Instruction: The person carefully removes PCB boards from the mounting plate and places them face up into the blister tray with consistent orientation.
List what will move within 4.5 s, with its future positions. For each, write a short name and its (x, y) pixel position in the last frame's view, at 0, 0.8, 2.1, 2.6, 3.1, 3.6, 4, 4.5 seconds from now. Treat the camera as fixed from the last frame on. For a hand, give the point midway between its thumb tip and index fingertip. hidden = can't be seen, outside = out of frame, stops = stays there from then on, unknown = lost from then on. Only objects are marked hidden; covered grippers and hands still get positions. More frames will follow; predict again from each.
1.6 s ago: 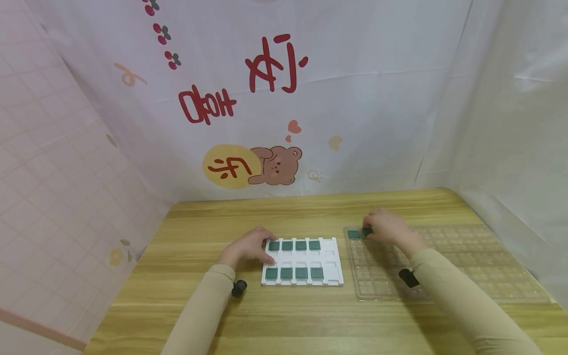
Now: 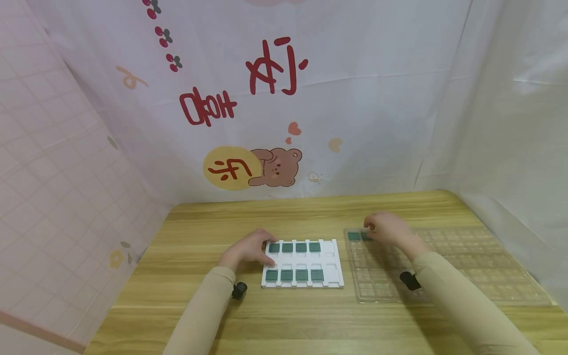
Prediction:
right hand: (368, 232) (350, 225) (315, 238) (314, 246) (314, 250) stops

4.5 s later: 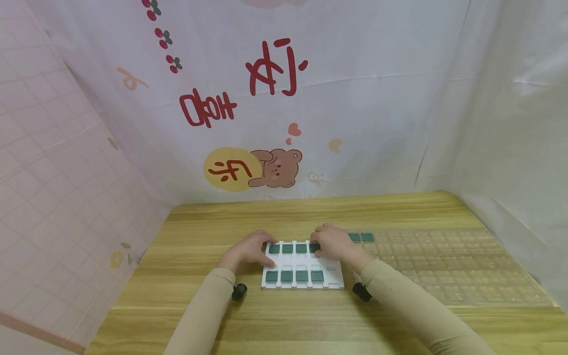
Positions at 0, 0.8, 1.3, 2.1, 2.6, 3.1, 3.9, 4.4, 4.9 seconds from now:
small green PCB board: (314, 248) (314, 248) (315, 246) (323, 244) (346, 238) (371, 227) (378, 226) (381, 230) (381, 233)
right hand: (315, 252) (315, 251) (316, 249) (323, 247) (348, 241) (372, 231) (380, 231) (383, 235) (383, 237)

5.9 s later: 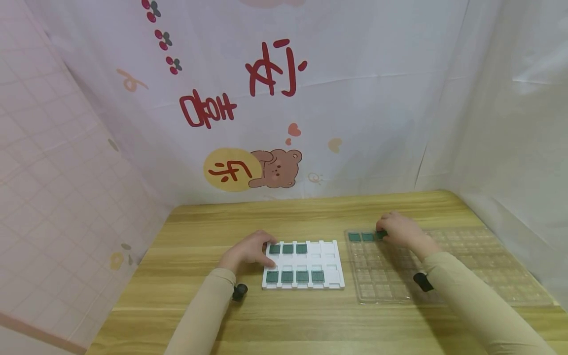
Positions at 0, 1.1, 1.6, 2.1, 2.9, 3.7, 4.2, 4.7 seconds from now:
right hand: (384, 239) (380, 235) (370, 231) (356, 237) (331, 255) (322, 271) (321, 276) (319, 279)

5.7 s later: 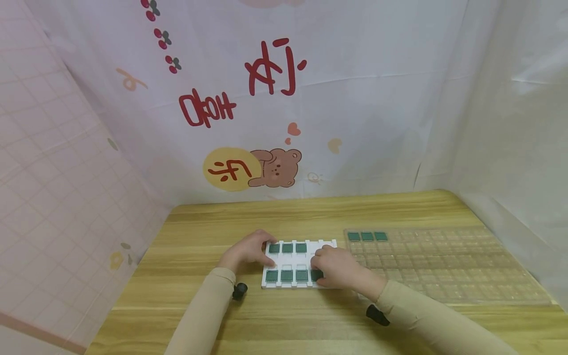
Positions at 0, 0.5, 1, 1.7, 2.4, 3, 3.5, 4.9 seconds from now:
small green PCB board: (317, 275) (317, 275) (317, 275) (317, 274) (331, 257) (344, 244) (350, 240) (357, 243)
right hand: (320, 278) (320, 279) (321, 279) (320, 277) (333, 262) (346, 248) (351, 245) (359, 248)

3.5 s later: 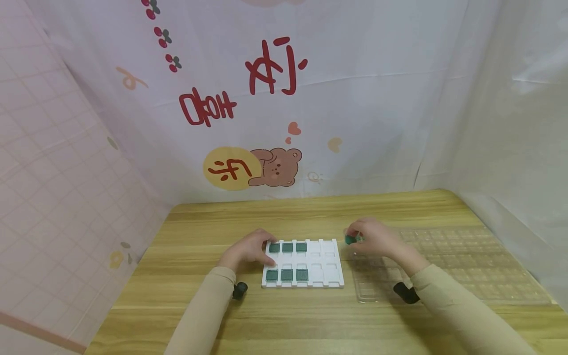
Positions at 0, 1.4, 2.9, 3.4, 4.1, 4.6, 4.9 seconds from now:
right hand: (352, 244) (359, 248) (359, 249) (358, 248) (350, 244) (337, 240) (327, 236)

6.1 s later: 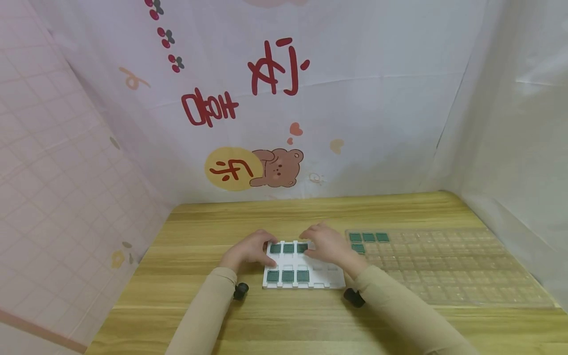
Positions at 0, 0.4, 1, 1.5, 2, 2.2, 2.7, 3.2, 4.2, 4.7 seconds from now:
small green PCB board: (303, 248) (303, 248) (302, 247) (302, 247) (302, 247) (302, 248) (302, 247) (302, 248) (313, 243) (326, 241)
right hand: (303, 247) (302, 249) (302, 250) (302, 252) (302, 251) (302, 251) (302, 251) (302, 251) (313, 247) (327, 245)

